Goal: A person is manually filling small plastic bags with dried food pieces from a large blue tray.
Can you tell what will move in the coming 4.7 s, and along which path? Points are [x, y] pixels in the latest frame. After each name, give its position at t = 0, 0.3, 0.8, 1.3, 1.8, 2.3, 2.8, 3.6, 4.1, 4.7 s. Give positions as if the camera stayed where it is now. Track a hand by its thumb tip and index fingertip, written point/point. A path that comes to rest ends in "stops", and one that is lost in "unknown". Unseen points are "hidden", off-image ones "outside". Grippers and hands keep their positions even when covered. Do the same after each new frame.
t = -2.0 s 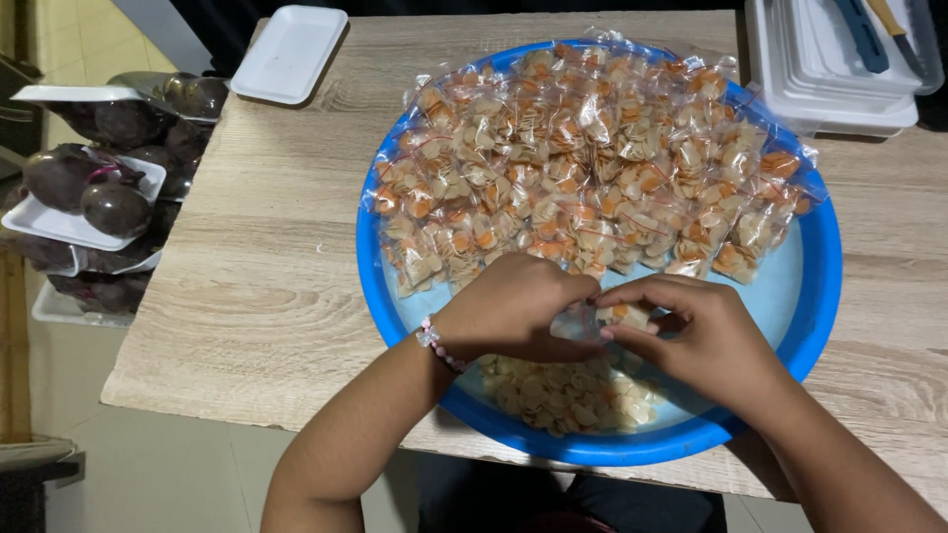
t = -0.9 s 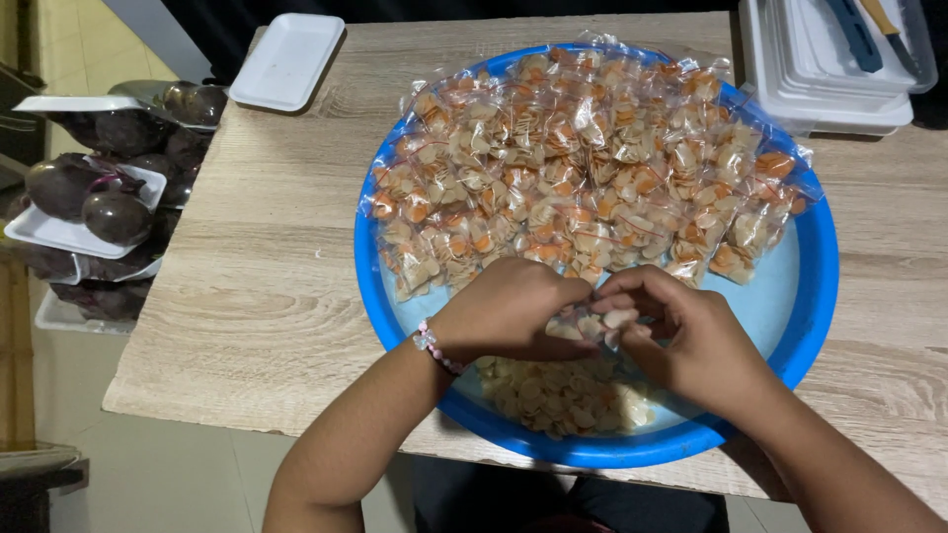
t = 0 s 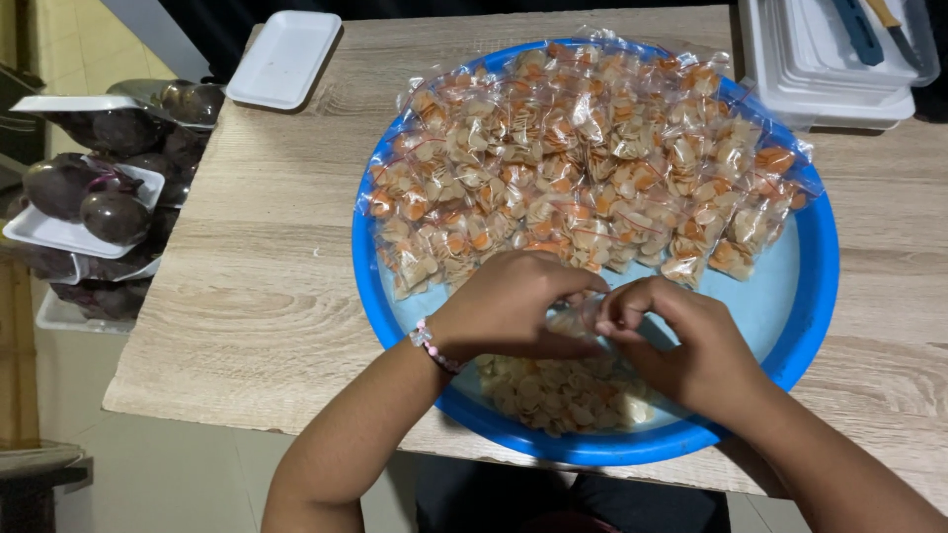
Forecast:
small clear plastic bag: [578, 318] [572, 300] [561, 259] [571, 255] [567, 282] [563, 319] [566, 320] [570, 324] [574, 336] [571, 332]
handful of dried food pieces: hidden hidden hidden hidden [601, 346] [597, 316] [597, 309] [591, 321] [593, 332] hidden
left hand: [603, 350]/[603, 299] [601, 309]/[595, 296] [587, 269]/[583, 246] [591, 274]/[587, 234] [590, 310]/[591, 279] [586, 348]/[595, 326] [592, 346]/[609, 314] [590, 346]/[597, 323] [583, 364]/[613, 336] [584, 360]/[606, 336]
right hand: [608, 333]/[624, 327] [629, 317]/[650, 323] [568, 431]/[539, 388] [578, 405]/[562, 403] [603, 357]/[594, 342] [601, 338]/[592, 314] [603, 333]/[595, 309] [595, 336]/[590, 306] [606, 346]/[581, 313] [599, 339]/[580, 306]

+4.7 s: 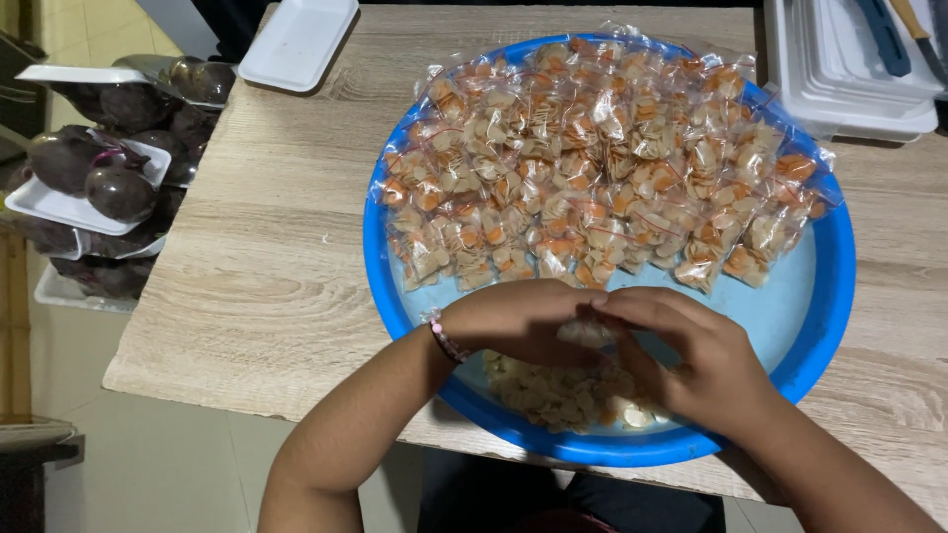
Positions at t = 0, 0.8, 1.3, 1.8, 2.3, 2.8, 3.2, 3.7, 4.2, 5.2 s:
small clear plastic bag: [587, 332] [591, 324] [585, 277] [580, 273] [575, 265] [577, 270] [576, 268] [583, 276] [587, 333] [582, 330]
left hand: [600, 361]/[622, 336] [608, 369]/[611, 324] [614, 304]/[603, 273] [615, 292]/[601, 269] [610, 280]/[590, 266] [612, 286]/[593, 264] [611, 285]/[591, 264] [611, 301]/[602, 282] [600, 371]/[626, 346] [607, 364]/[625, 338]
right hand: [617, 340]/[601, 305] [631, 317]/[629, 297] [606, 382]/[585, 377] [643, 349]/[600, 333] [648, 343]/[639, 355] [666, 374]/[666, 367] [592, 406]/[565, 384] [598, 365]/[581, 357] [624, 338]/[622, 302] [617, 340]/[606, 308]

